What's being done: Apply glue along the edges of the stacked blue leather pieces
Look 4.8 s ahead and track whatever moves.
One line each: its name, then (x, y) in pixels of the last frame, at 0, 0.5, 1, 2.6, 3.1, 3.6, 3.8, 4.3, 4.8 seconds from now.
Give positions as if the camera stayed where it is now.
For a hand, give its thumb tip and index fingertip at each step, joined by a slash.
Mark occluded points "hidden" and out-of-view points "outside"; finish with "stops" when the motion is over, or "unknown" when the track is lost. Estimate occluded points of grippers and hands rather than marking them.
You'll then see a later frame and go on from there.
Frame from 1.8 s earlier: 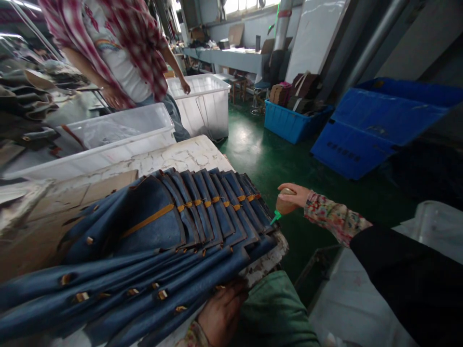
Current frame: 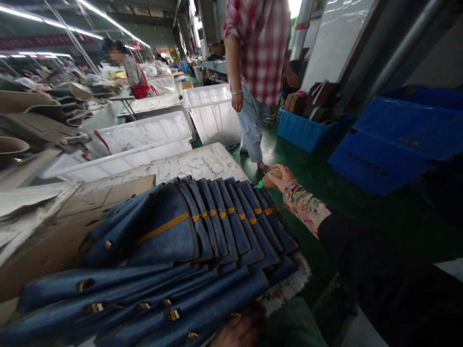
glue squeeze bottle with green nozzle: (271, 179) (279, 186) (276, 190) (263, 175) (263, 173) (274, 194) (277, 196) (284, 205) (293, 218)
left hand: (257, 336)/(268, 328) (257, 334)/(266, 327) outside/(265, 336) unknown
right hand: (268, 175)/(272, 168) (274, 179)/(277, 175) (271, 181)/(273, 177) (262, 169)/(266, 162) (261, 168)/(265, 161) (269, 186)/(272, 185) (271, 187)/(273, 186) (279, 196)/(278, 194) (287, 209)/(287, 205)

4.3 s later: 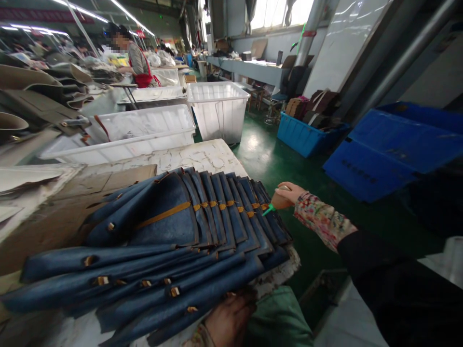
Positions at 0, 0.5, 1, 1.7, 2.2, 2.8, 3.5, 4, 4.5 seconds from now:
glue squeeze bottle with green nozzle: (281, 200) (288, 213) (292, 221) (286, 213) (282, 206) (274, 192) (262, 171) (261, 177) (259, 179)
left hand: (244, 319)/(258, 309) (243, 319)/(259, 309) (243, 319)/(260, 310) (243, 320)/(259, 310) (242, 320)/(259, 308) (246, 319)/(259, 309) (253, 324)/(258, 312) unknown
right hand: (277, 192)/(276, 190) (283, 204)/(284, 202) (286, 212)/(285, 208) (283, 207)/(282, 201) (282, 200)/(282, 193) (274, 188)/(276, 180) (261, 167)/(265, 161) (260, 169)/(263, 168) (256, 172)/(259, 168)

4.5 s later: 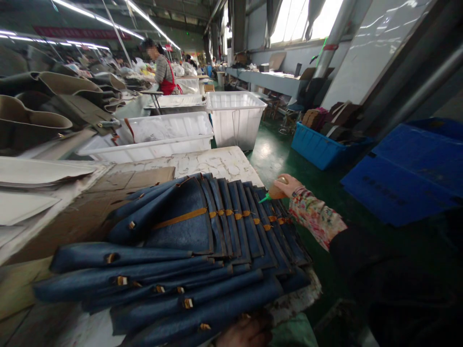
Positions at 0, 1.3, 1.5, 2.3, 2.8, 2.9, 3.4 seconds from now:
glue squeeze bottle with green nozzle: (277, 191) (291, 218) (289, 214) (306, 239) (314, 247) (314, 248) (300, 233)
right hand: (274, 183)/(277, 180) (285, 207)/(286, 203) (286, 206)/(288, 203) (300, 226)/(300, 226) (308, 234)/(305, 231) (308, 234)/(305, 231) (299, 225)/(298, 219)

